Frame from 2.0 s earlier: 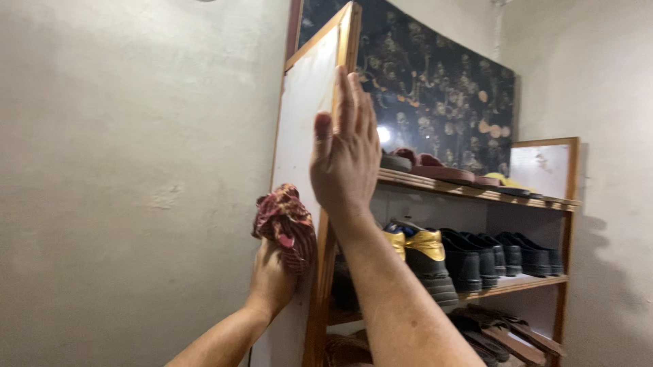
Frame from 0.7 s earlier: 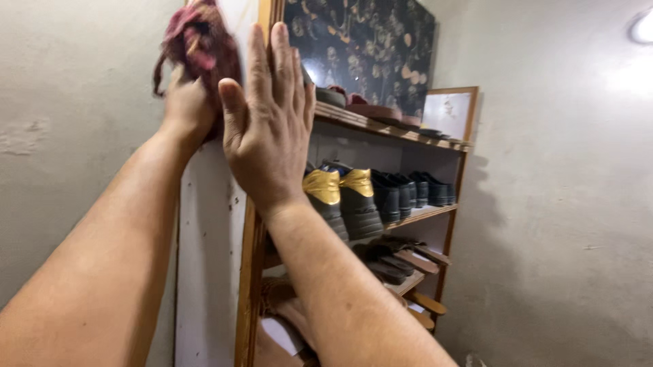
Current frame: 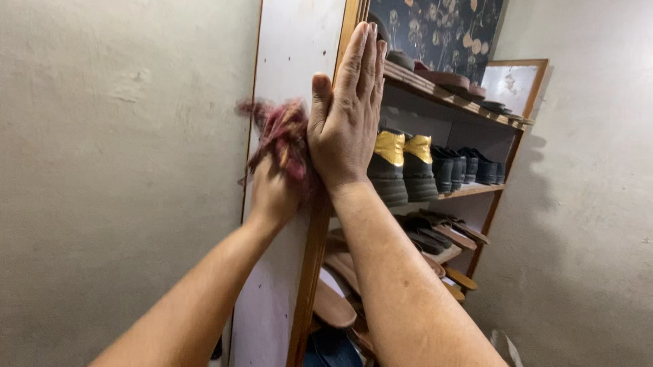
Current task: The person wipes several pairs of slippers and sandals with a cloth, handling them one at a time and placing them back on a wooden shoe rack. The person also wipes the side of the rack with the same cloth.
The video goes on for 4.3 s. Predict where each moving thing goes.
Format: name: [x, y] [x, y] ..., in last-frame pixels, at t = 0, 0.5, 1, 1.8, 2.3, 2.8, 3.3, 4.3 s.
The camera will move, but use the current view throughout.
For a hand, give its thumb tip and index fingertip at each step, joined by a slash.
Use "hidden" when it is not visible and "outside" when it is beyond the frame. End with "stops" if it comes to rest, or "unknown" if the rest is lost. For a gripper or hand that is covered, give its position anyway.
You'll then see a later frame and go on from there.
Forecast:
red patterned cloth: [284, 141] [284, 226] [272, 168] [257, 176] [248, 282] [258, 227] [273, 278] [256, 243]
left hand: [295, 161]/[300, 151] [301, 234]/[296, 211] [305, 191]/[304, 186] [272, 187]/[270, 178] [270, 280]/[269, 264] [287, 245]/[285, 226] [298, 285]/[287, 262] [279, 254]/[267, 238]
right hand: [318, 80]/[362, 35] [302, 116]/[345, 68] [272, 186]/[285, 129] [269, 216]/[271, 174] [265, 220]/[269, 181] [270, 245]/[276, 198] [277, 248]/[279, 204] [269, 258]/[276, 224]

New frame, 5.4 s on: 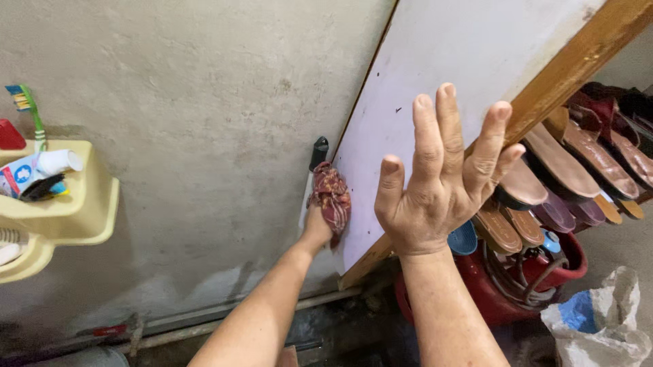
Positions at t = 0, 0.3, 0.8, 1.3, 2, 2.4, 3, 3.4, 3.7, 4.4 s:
red patterned cloth: [330, 197] [326, 214] [365, 194] [333, 245] [315, 220] [316, 205] [251, 211] [305, 167] [340, 156] [337, 138]
white mop handle with black tip: [307, 199] [307, 199] [307, 199] [307, 199] [310, 195] [301, 233] [242, 235] stops
left hand: [341, 204]/[338, 196] [334, 216]/[334, 212] [387, 228]/[387, 207] [345, 246]/[342, 231] [320, 228]/[299, 219] [317, 206]/[306, 203] [249, 215]/[230, 201] [321, 183]/[314, 172] [348, 174]/[354, 168] [355, 150]/[348, 136]
right hand: [390, 154]/[420, 100] [382, 150]/[411, 100] [388, 172]/[419, 110] [382, 167]/[418, 109] [377, 163]/[409, 114] [378, 159]/[402, 116] [379, 154]/[394, 121] [381, 158]/[398, 122] [383, 159]/[400, 126] [374, 153]/[387, 124]

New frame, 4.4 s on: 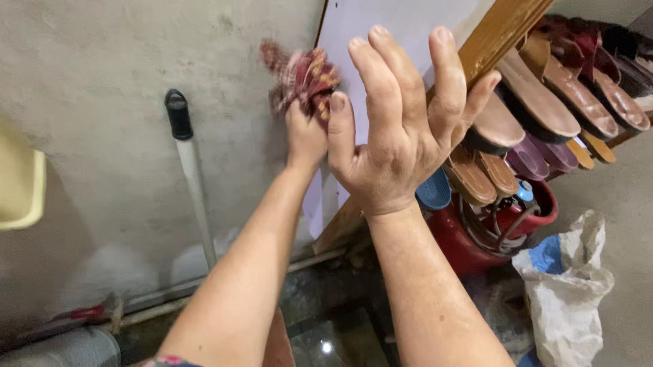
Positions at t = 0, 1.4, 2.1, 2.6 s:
red patterned cloth: [306, 82] [335, 119] [312, 213] hidden
left hand: [327, 96]/[319, 79] [372, 156]/[386, 132] [297, 208]/[327, 175] [347, 164]/[378, 159]
right hand: [342, 91]/[357, 49] [374, 157]/[377, 98] [299, 275]/[320, 217] unknown

